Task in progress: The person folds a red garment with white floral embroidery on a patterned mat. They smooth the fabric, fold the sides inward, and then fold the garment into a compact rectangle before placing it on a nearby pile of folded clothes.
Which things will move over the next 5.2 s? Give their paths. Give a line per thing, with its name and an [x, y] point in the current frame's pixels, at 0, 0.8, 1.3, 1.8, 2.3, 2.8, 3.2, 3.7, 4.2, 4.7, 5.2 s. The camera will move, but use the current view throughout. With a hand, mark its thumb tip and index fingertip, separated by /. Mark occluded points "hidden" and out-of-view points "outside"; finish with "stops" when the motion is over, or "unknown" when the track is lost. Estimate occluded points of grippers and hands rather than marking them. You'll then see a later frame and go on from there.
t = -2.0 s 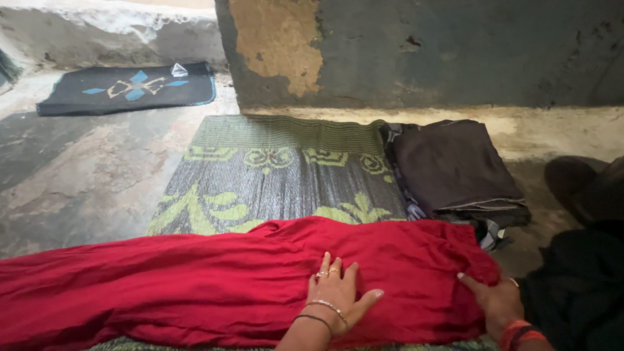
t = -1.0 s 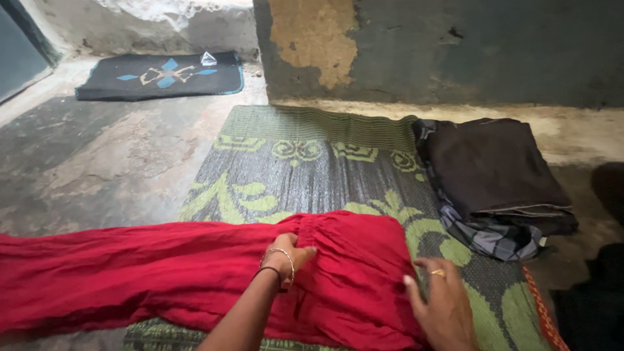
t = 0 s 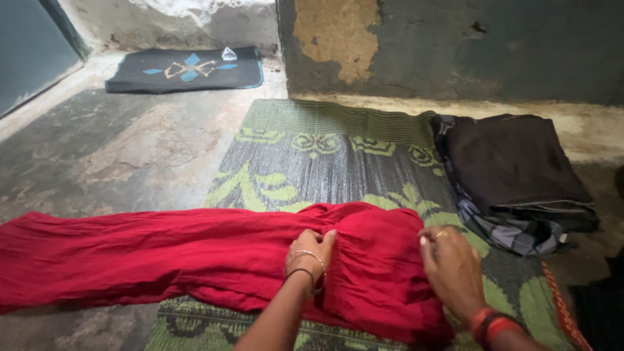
red garment with white floral embroidery: [219, 258] [231, 253] [227, 256] [231, 260] [197, 258] [185, 238] [150, 242] [127, 233] [135, 239] [122, 235] [117, 233]
left hand: [334, 231]/[317, 238] [345, 211]/[320, 220] [324, 224]/[306, 218] [361, 276]/[331, 215] [296, 257]/[273, 221] [177, 266]/[166, 237] [71, 269]/[43, 248] outside outside outside [2, 257]/outside
right hand: [424, 240]/[424, 238] [387, 227]/[402, 205] [344, 249]/[352, 219] [378, 245]/[403, 213] [301, 244]/[312, 196] [216, 257]/[219, 216] [101, 278]/[101, 238] [39, 290]/[41, 246] [39, 294]/[42, 249] [44, 293]/[44, 252] [42, 289]/[65, 258]

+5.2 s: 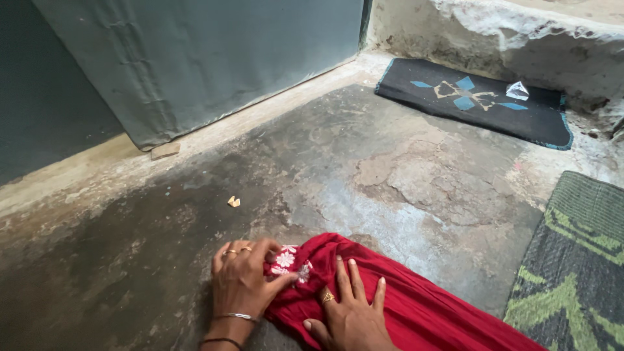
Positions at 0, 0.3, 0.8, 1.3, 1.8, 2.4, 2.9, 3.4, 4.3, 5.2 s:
red garment with white floral embroidery: [405, 310] [403, 308] [404, 311] [407, 309] [409, 309] outside outside outside outside outside
left hand: [297, 272]/[275, 251] [227, 213]/[221, 195] [267, 232]/[253, 223] [245, 237]/[217, 235] [248, 252]/[203, 249] [414, 322]/[431, 284] [441, 333]/[446, 320] [489, 327]/[497, 297] outside outside
right hand: [306, 324]/[323, 287] [307, 324]/[327, 299] [310, 329]/[315, 271] [323, 304]/[328, 254] [324, 313]/[323, 262] [445, 275]/[419, 288] outside outside outside outside

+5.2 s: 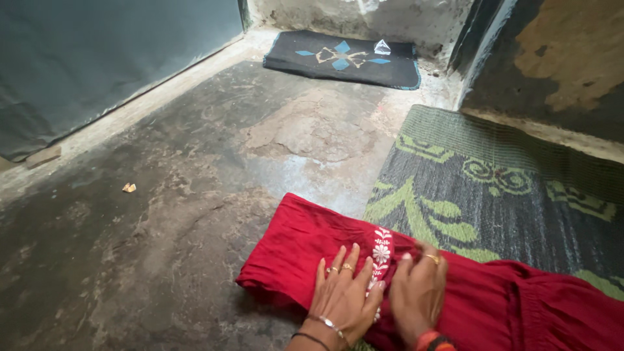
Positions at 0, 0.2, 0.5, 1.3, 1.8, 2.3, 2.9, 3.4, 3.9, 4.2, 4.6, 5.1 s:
red garment with white floral embroidery: [449, 302] [445, 302] [456, 302] outside outside outside outside [438, 306] [457, 322] [461, 329] [470, 326] [468, 329]
left hand: [382, 280]/[371, 253] [346, 257]/[336, 230] [291, 235]/[262, 222] [524, 319]/[500, 290] outside/[554, 332] outside [432, 225]/[421, 241] [285, 211]/[268, 210] [350, 316]/[343, 256] [374, 337]/[363, 260] [331, 295]/[344, 260] outside/[484, 315]
right hand: [405, 254]/[413, 243] [356, 278]/[362, 240] [357, 290]/[365, 249] [495, 279]/[492, 277] outside outside [479, 284]/[480, 247] outside outside [598, 343]/outside outside/[591, 314] outside/[588, 328]

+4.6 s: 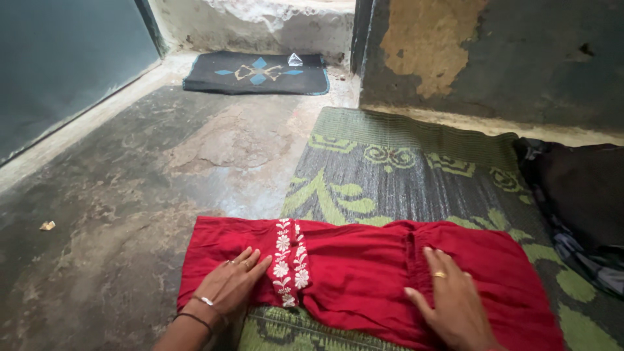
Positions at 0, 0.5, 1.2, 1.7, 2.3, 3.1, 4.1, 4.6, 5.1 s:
red garment with white floral embroidery: [361, 278] [360, 281] [340, 277] [339, 278] [347, 272] [352, 277] [394, 288] [428, 293] [420, 286]
left hand: [254, 286]/[263, 253] [369, 310]/[365, 266] [336, 256]/[329, 251] [287, 257]/[270, 250] [232, 217]/[226, 218] [231, 262]/[201, 266] [346, 230]/[353, 209] [529, 273]/[509, 255] [393, 266]/[375, 222]
right hand: [405, 290]/[431, 245] [437, 294]/[443, 258] [344, 308]/[371, 267] [344, 307]/[370, 263] [260, 327]/[267, 284] [325, 259]/[314, 222] [385, 225]/[376, 230] [533, 276]/[528, 282] [477, 276]/[488, 263]

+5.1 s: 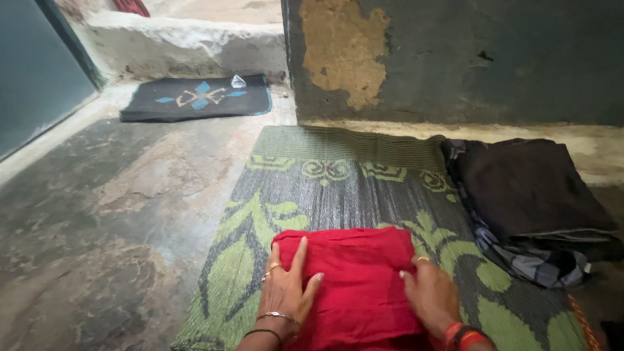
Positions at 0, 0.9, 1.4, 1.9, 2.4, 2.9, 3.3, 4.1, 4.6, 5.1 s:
red garment with white floral embroidery: [351, 288] [352, 287] [358, 292] [384, 249] [383, 306] [389, 306] [385, 305] [386, 307] [398, 316] [387, 304]
left hand: [319, 271]/[302, 231] [333, 270]/[294, 229] [302, 247]/[299, 257] [303, 250]/[317, 250] outside/[353, 332] [362, 299]/[377, 276] [341, 271]/[315, 242] [355, 322]/[330, 309] outside [364, 307]/[362, 268]
right hand: [406, 270]/[417, 257] [382, 275]/[406, 245] [399, 258]/[394, 266] [465, 250]/[445, 247] [410, 326]/[409, 299] [385, 292]/[381, 265] [388, 317]/[396, 274] [389, 319]/[396, 275] outside [368, 306]/[367, 278]

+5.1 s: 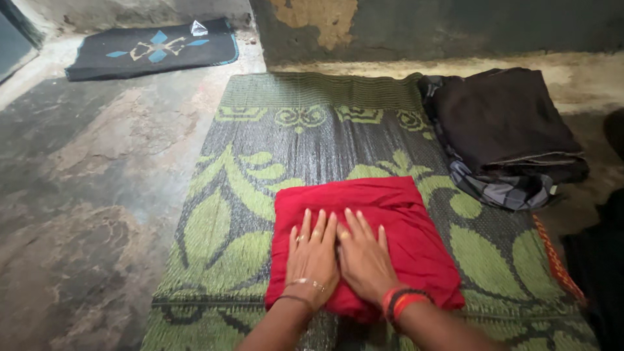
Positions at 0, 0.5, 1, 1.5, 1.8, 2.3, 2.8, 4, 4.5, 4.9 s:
red garment with white floral embroidery: [359, 244] [356, 248] [359, 257] [370, 254] [429, 210] [559, 97] [525, 108] [539, 110] [540, 111] [545, 119]
left hand: [336, 248]/[333, 211] [331, 239]/[300, 206] [305, 246]/[266, 238] [337, 232]/[326, 235] [408, 160]/[417, 165] [505, 67]/[499, 75] [498, 130]/[463, 123] [536, 154]/[503, 103] [519, 169]/[526, 127] [504, 205]/[492, 157]
right hand: [340, 247]/[339, 221] [364, 245]/[393, 214] [403, 257]/[442, 249] [401, 266]/[408, 254] [436, 242]/[405, 245] [587, 77]/[539, 86] [533, 112]/[536, 115] [516, 125]/[546, 103] [520, 141]/[549, 123] [541, 184]/[573, 165]

